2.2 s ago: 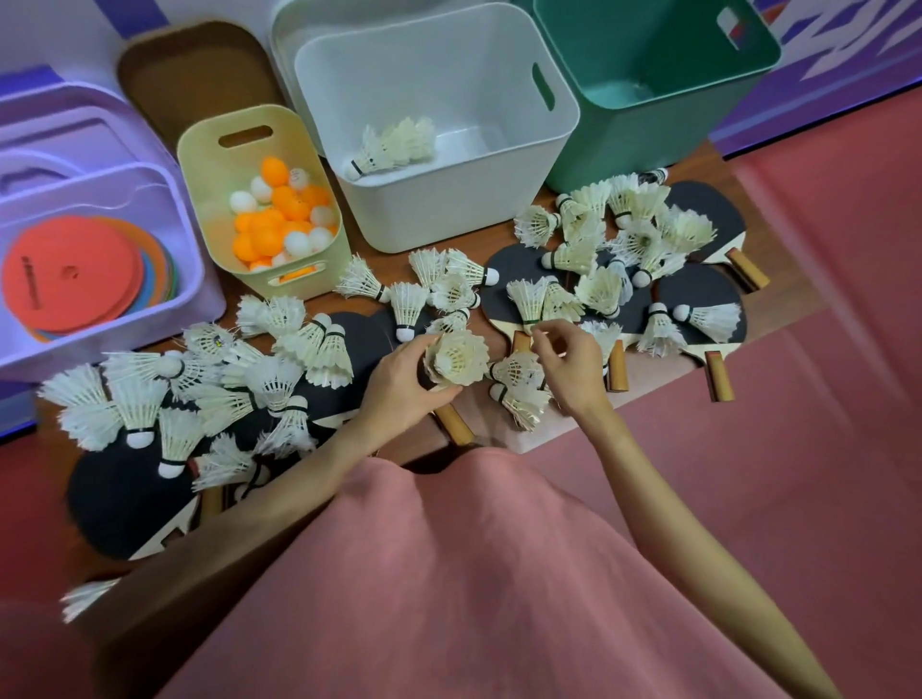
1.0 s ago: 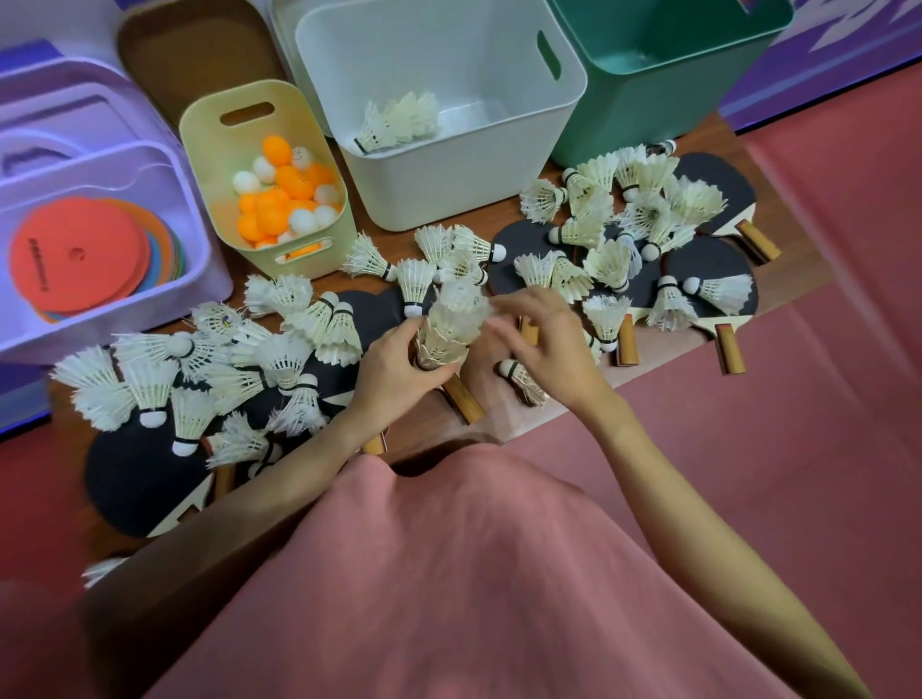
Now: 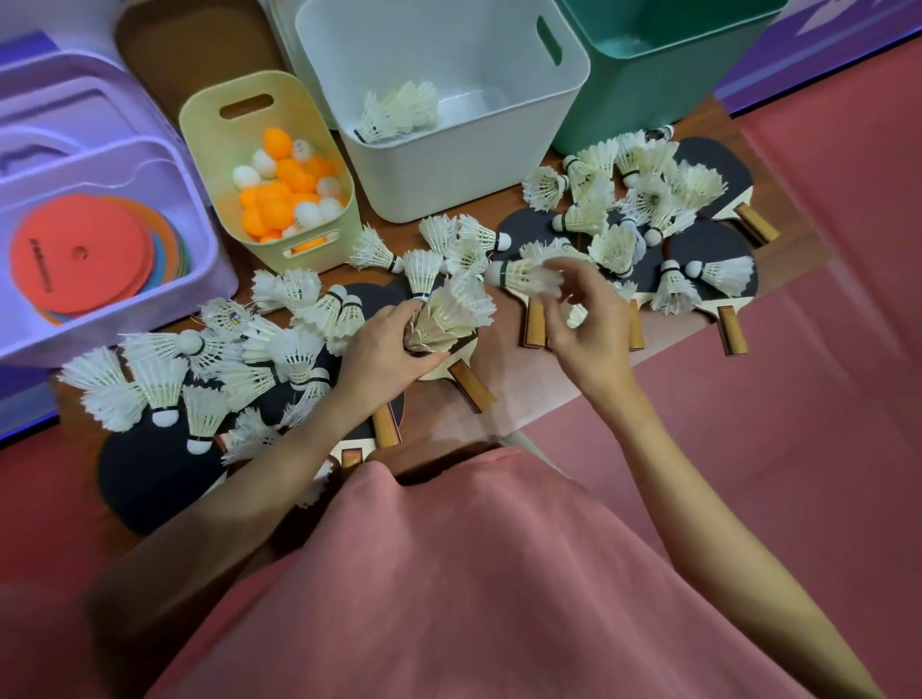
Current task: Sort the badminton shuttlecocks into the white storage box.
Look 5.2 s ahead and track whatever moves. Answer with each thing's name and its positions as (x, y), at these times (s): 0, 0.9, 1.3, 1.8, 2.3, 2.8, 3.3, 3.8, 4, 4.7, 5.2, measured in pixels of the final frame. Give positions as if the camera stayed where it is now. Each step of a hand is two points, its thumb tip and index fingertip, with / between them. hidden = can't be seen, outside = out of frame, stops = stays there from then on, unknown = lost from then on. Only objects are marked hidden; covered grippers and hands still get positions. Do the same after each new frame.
stack of white shuttlecocks: (448, 316) outside (482, 18) (471, 59) (465, 84) (476, 97) stops
white shuttlecock: (580, 346) (580, 346) (580, 346) (580, 346) (580, 346) (580, 346) (580, 346) (580, 346) (568, 344) (487, 307) (473, 294)
white shuttlecock: (575, 316) (575, 316) (575, 316) (575, 316) (575, 316) (575, 316) (575, 316) (575, 316) (575, 316) (568, 317) (539, 256)
left hand: (449, 353)/(429, 311) (504, 26)/outside (477, 66)/(472, 38) (464, 83)/(450, 72) (450, 91)/(430, 65) (436, 63)/(427, 38) (463, 241)/(464, 222) (525, 329)/(527, 305) (541, 345)/(536, 311) (493, 322)/(479, 290) (484, 314)/(467, 282)
right hand: (550, 291)/(549, 265) outside (505, 3)/outside (512, 36)/(500, 35) (493, 66)/(494, 63) (498, 81)/(491, 55) (556, 240)/(547, 218) (595, 349)/(621, 321) (580, 345)/(604, 315) (597, 320)/(577, 307) (562, 257)/(570, 263)

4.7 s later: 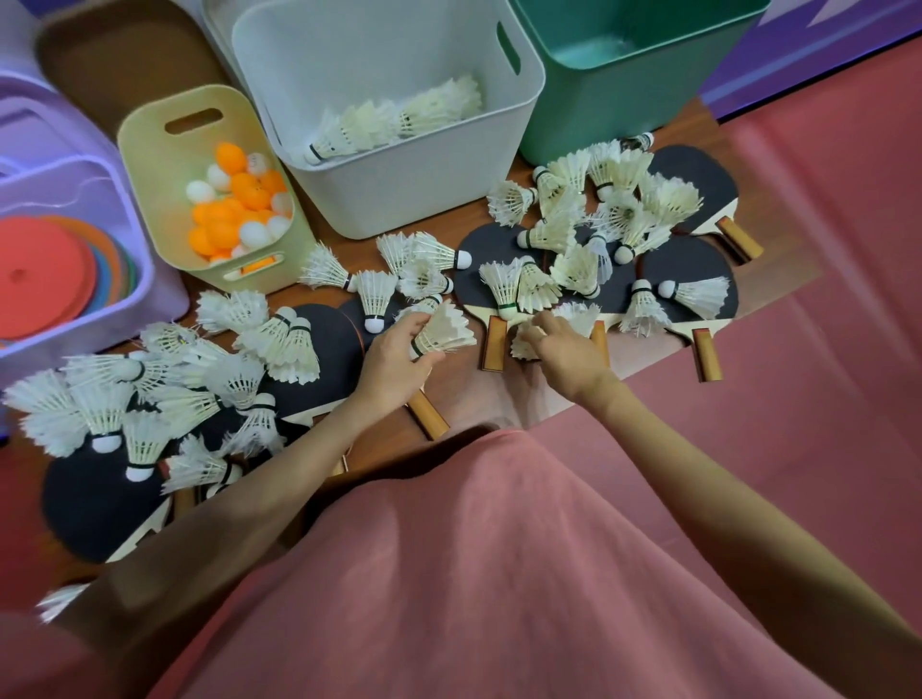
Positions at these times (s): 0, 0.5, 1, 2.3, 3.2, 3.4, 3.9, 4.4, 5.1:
white shuttlecock: (441, 331) (424, 318) (406, 313) (421, 316) (370, 288) (367, 263) (355, 61) (372, 160) (362, 156)
white shuttlecock: (529, 340) (486, 283) (422, 294) hidden hidden hidden hidden hidden hidden
white shuttlecock: (578, 317) hidden hidden (432, 284) hidden hidden hidden hidden hidden
white shuttlecock: (501, 284) hidden hidden hidden (474, 205) (444, 178) (429, 18) hidden hidden
left hand: (440, 350)/(427, 316) (428, 344)/(412, 308) (420, 341)/(399, 299) (436, 347)/(413, 297) (390, 316)/(366, 265) (393, 287)/(367, 234) (374, 100)/(356, 34) (368, 178)/(361, 139) (333, 164)/(338, 150)
right hand: (552, 349)/(533, 333) (499, 289)/(509, 296) (460, 288)/(457, 287) (449, 284)/(453, 290) (494, 195)/(494, 205) (468, 166)/(468, 174) (458, 18)/(461, 42) (435, 136)/(436, 137) (420, 127)/(418, 134)

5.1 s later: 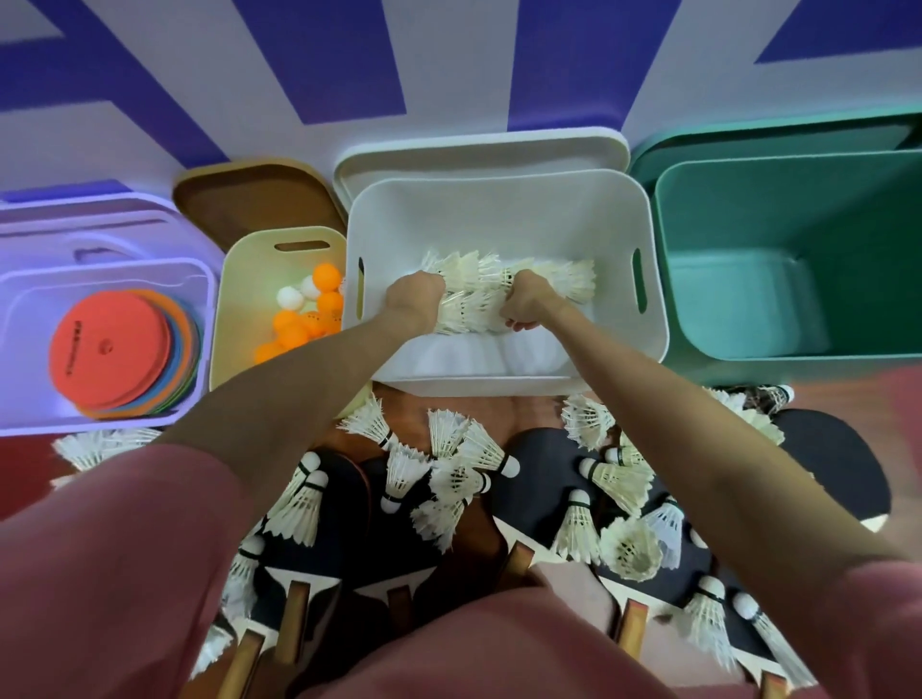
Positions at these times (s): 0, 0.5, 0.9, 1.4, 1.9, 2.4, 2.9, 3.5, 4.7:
white shuttlecock: (449, 311) (429, 337) (404, 371) hidden hidden hidden hidden hidden hidden
white shuttlecock: (403, 474) (403, 474) (403, 474) (404, 474) (398, 483) (373, 522) (363, 520) (353, 524) (367, 495)
white shuttlecock: (457, 480) (457, 480) (457, 480) (457, 480) (462, 524) (431, 508) (385, 494) (372, 496) hidden
white shuttlecock: (438, 519) (438, 519) (438, 519) (438, 519) (438, 519) (438, 519) (438, 519) (456, 515) (394, 451)
left hand: (416, 317)/(428, 300) (443, 292)/(443, 267) (373, 447)/(380, 429) (417, 492)/(383, 461) (402, 513)/(385, 487) (379, 554)/(374, 501) (367, 556)/(352, 505) (358, 560)/(343, 512) (375, 529)/(356, 486)
right hand: (517, 309)/(511, 316) (487, 305)/(496, 284) (471, 464)/(459, 438) (433, 543)/(461, 530) (483, 546)/(487, 548) (445, 544)/(444, 560) (443, 502)/(450, 502) (480, 517)/(488, 527) (419, 463)/(422, 483)

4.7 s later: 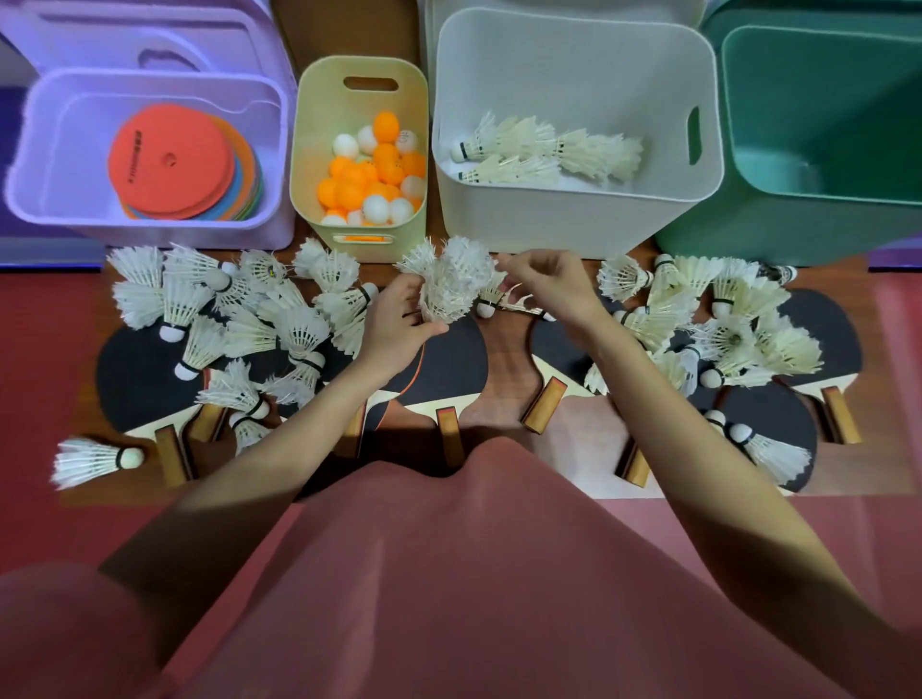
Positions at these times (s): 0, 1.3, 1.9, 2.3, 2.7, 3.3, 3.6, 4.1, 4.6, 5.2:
white shuttlecock: (441, 300) (425, 298) (422, 289) (411, 286) (403, 262) (528, 124) (599, 98) (611, 136) (584, 165) hidden
white shuttlecock: hidden (476, 229) (442, 233) (434, 228) (448, 208) hidden hidden hidden hidden hidden
white shuttlecock: (491, 297) (491, 297) (491, 297) (494, 295) (557, 199) (644, 99) (681, 66) hidden hidden hidden
left hand: (446, 331)/(434, 289) (428, 330)/(415, 288) (432, 316)/(413, 264) (420, 315)/(405, 265) (410, 290)/(400, 234) (521, 165)/(539, 98) (583, 147)/(591, 90) (589, 180)/(597, 155) (569, 186)/(569, 163) (570, 188)/(561, 160)
right hand: (501, 259)/(500, 281) (497, 239)/(494, 250) (521, 242)/(515, 236) (511, 287)/(511, 289) (585, 205)/(580, 213) (655, 124)/(643, 124) (698, 80)/(683, 89) (676, 122)/(674, 117) (655, 166)/(645, 167) (623, 163)/(623, 171)

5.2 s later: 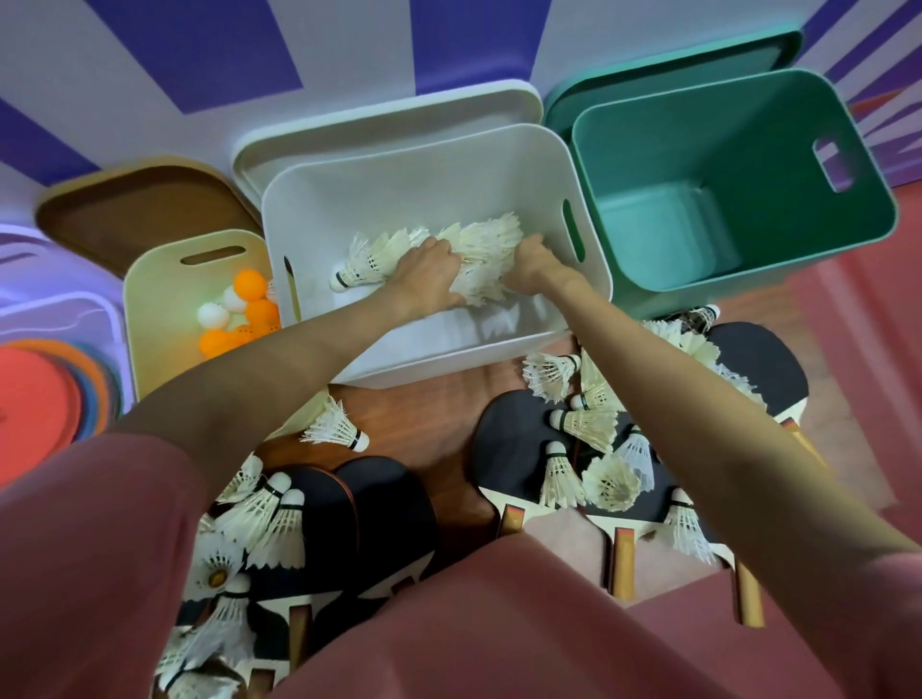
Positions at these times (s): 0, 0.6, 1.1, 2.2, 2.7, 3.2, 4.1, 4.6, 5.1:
white shuttlecock: (210, 565) (210, 565) hidden (210, 566) (163, 619) (132, 668) (126, 654) (126, 626) (193, 567)
white shuttlecock: (281, 533) (281, 533) (281, 533) (275, 533) (181, 570) (141, 615) hidden hidden hidden
white shuttlecock: (252, 512) (252, 512) (252, 512) hidden hidden (231, 526) (146, 589) (152, 560) (229, 510)
white shuttlecock: (232, 475) (232, 475) (232, 475) (232, 475) (232, 475) (232, 475) (238, 475) (241, 475) (294, 490)
left hand: (466, 297)/(449, 267) (408, 288)/(401, 254) (204, 521)/(205, 491) (227, 589)/(167, 555) (190, 634)/(110, 601) (154, 684)/(84, 646) (154, 661)/(90, 629) (154, 635)/(93, 601) (220, 587)/(175, 545)
right hand: (512, 261)/(516, 262) (495, 275)/(493, 245) (329, 496)/(317, 458) (285, 553)/(295, 566) (168, 589)/(190, 594) (222, 546)/(259, 507) (144, 598)/(154, 618) (245, 507)/(258, 511) (315, 538)/(321, 538)

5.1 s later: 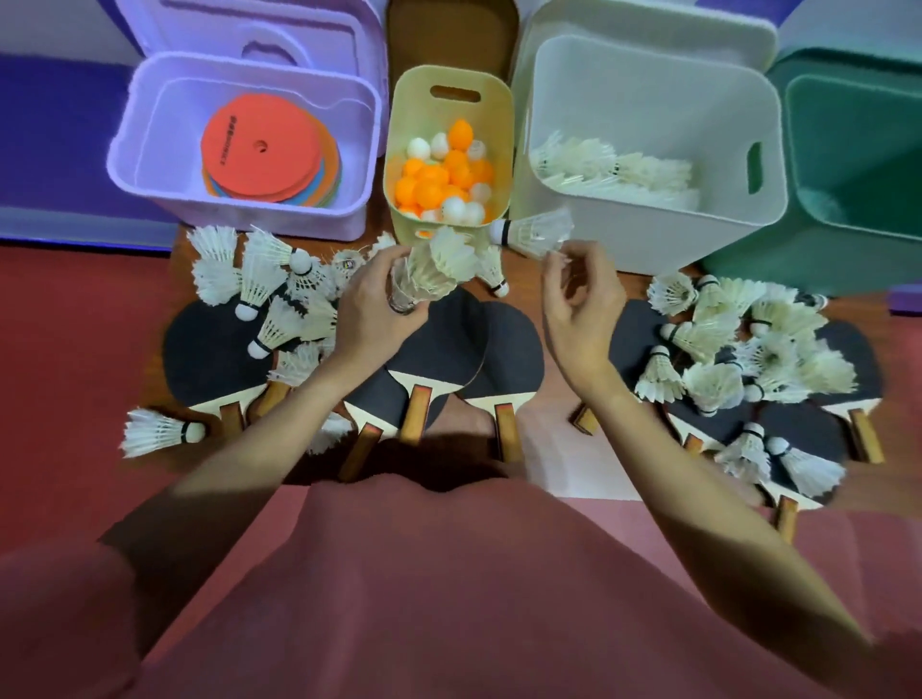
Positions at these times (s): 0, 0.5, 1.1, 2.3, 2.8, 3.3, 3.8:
white shuttlecock: (408, 284) (550, 207) hidden hidden hidden hidden hidden
white shuttlecock: (534, 232) (627, 172) hidden hidden hidden hidden hidden
white shuttlecock: (390, 254) (390, 254) (390, 254) (390, 254) (390, 254) (401, 259) (416, 261)
left hand: (427, 303)/(411, 256) (556, 226)/(552, 167) (589, 202)/(594, 170) (481, 146)/(482, 145) (377, 245)/(362, 245) (386, 243)/(388, 236) (405, 264)/(402, 262)
right hand: (559, 254)/(555, 262) (665, 187)/(654, 192) (672, 174)/(667, 181) (567, 178)/(553, 163) (488, 289)/(508, 259) (496, 281)/(509, 253) (496, 282)/(501, 272)

